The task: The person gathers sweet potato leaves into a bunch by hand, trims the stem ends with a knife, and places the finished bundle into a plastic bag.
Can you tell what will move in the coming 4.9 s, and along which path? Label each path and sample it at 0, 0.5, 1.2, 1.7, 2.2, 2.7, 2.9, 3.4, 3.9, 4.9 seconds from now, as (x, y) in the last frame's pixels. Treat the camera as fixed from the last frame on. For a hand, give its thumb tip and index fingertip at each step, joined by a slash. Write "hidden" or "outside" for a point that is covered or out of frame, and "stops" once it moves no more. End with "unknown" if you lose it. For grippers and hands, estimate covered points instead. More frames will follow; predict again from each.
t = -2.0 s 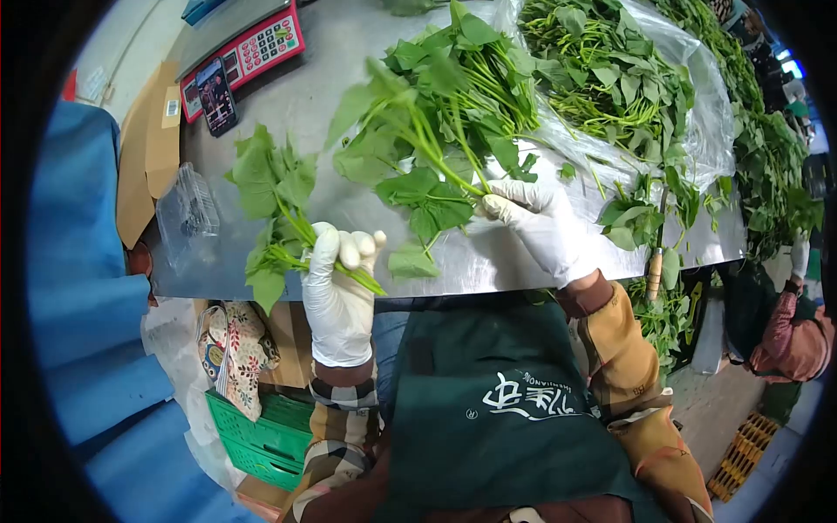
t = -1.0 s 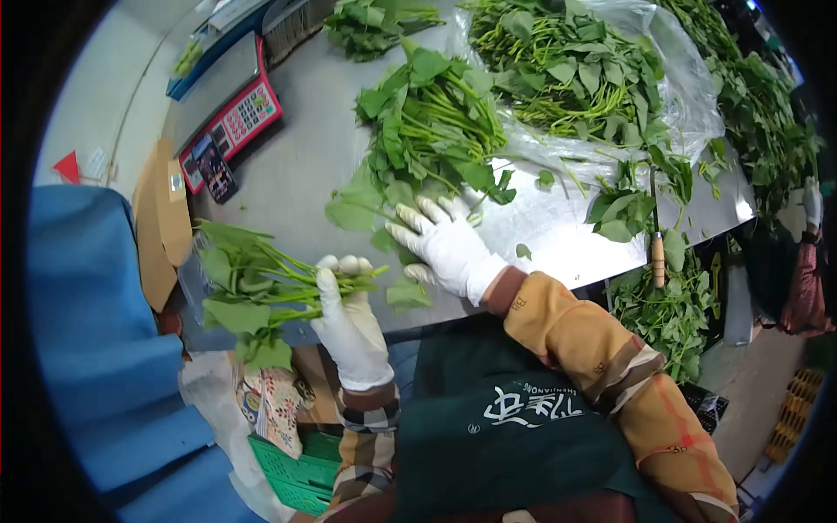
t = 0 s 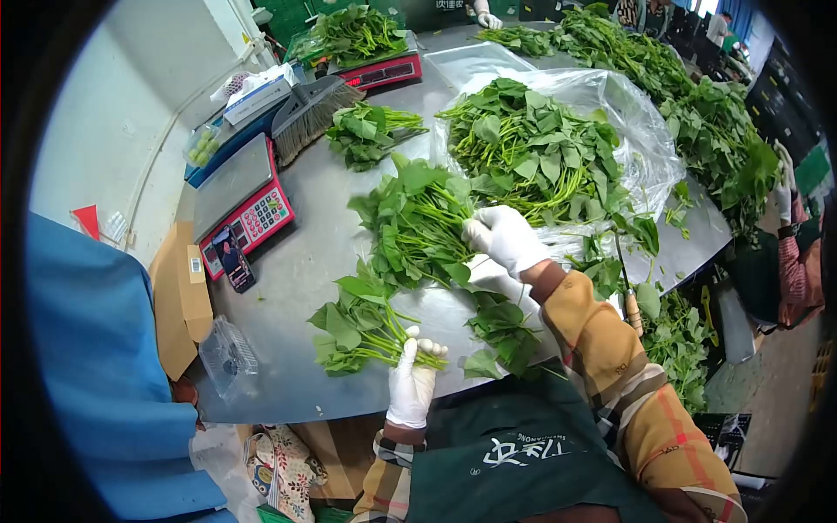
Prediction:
bunch of sweet potato leaves: (366, 329) (365, 332) (369, 331) (373, 328) (351, 323) (346, 317) (340, 320) (316, 341) (322, 350) (333, 339)
sweet potato sprig: (429, 209) (442, 205) (425, 216) (373, 261) hidden hidden hidden hidden hidden hidden
sweet potato sprig: hidden hidden hidden hidden (426, 236) (413, 254) (391, 280) (325, 319) hidden hidden
left hand: (409, 342)/(416, 331) (407, 342)/(415, 336) (411, 346)/(418, 340) (414, 335)/(420, 319) (395, 344)/(398, 336) (391, 348)/(394, 338) (397, 344)/(398, 330) (385, 346)/(378, 335) (377, 347)/(374, 336) (378, 347)/(386, 348)
right hand: (469, 222)/(471, 230) (497, 272)/(500, 294) (475, 239)/(462, 251) (455, 335)/(454, 322) (470, 263)/(473, 255) (474, 286)/(474, 282) (457, 318)/(465, 311) (460, 342)/(459, 334) (423, 345)/(415, 333) (452, 264)/(454, 254)

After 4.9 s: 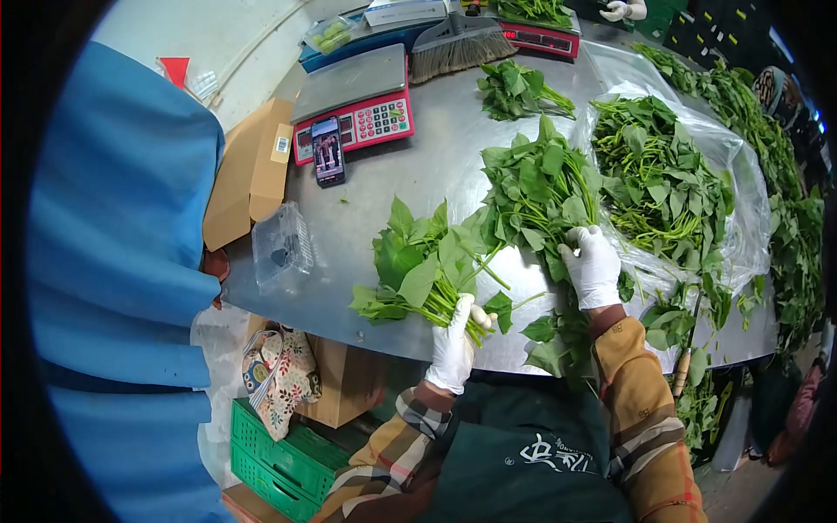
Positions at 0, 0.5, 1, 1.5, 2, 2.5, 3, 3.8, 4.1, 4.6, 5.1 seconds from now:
bunch of sweet potato leaves: (421, 272) (420, 272) (419, 274) (394, 287) (432, 269) (337, 289) (400, 284) (449, 263) (478, 267) (362, 246) (433, 262)
sweet potato sprig: (530, 216) (520, 214) (509, 231) (448, 280) (462, 255) hidden hidden hidden hidden hidden hidden
sweet potato sprig: hidden hidden hidden hidden hidden hidden (574, 184) (568, 242) (532, 246) hidden hidden
left hand: (465, 298)/(473, 303) (464, 300)/(472, 301) (461, 299)/(473, 289) (492, 310)/(485, 292) (495, 307)/(487, 292) (411, 293)/(415, 289) (450, 300)/(453, 301) (513, 303)/(509, 282) (519, 310)/(517, 285) (411, 283)/(406, 255) (476, 307)/(476, 284)
right hand: (565, 249)/(571, 240) (560, 239)/(555, 232) (552, 270)/(550, 262) (506, 316)/(517, 311) (524, 310)/(530, 314) (566, 280)/(572, 277) (606, 227)/(605, 226) (553, 310)/(560, 298) (539, 326)/(539, 317) (576, 287)/(576, 282) (580, 238)/(585, 235)

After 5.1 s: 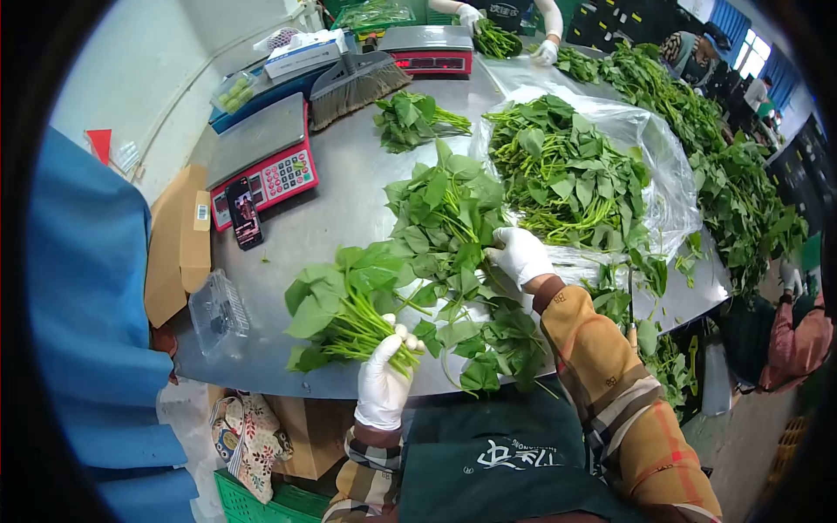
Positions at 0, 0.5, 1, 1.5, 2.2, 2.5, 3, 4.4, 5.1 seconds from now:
bunch of sweet potato leaves: (347, 307) (343, 314) (355, 311) (342, 312) (336, 319) (335, 315) (328, 320) (321, 320) (335, 321)
sweet potato sprig: (464, 209) (457, 199) (451, 207) (453, 208) (433, 216) (418, 232) (408, 241) (455, 151) (378, 251)
left hand: (395, 340)/(391, 319) (395, 344)/(392, 323) (404, 337)/(397, 316) (395, 332)/(401, 324) (381, 334)/(386, 317) (380, 335)/(379, 315) (374, 340)/(376, 319) (366, 337)/(365, 322) (399, 339)/(387, 319)
right hand: (489, 251)/(495, 246) (517, 241)/(516, 243) (486, 282)/(481, 280) (485, 253)/(491, 249) (508, 240)/(502, 236) (473, 284)/(472, 280) (459, 291)/(452, 295) (477, 271)/(467, 280) (435, 347)/(436, 340)

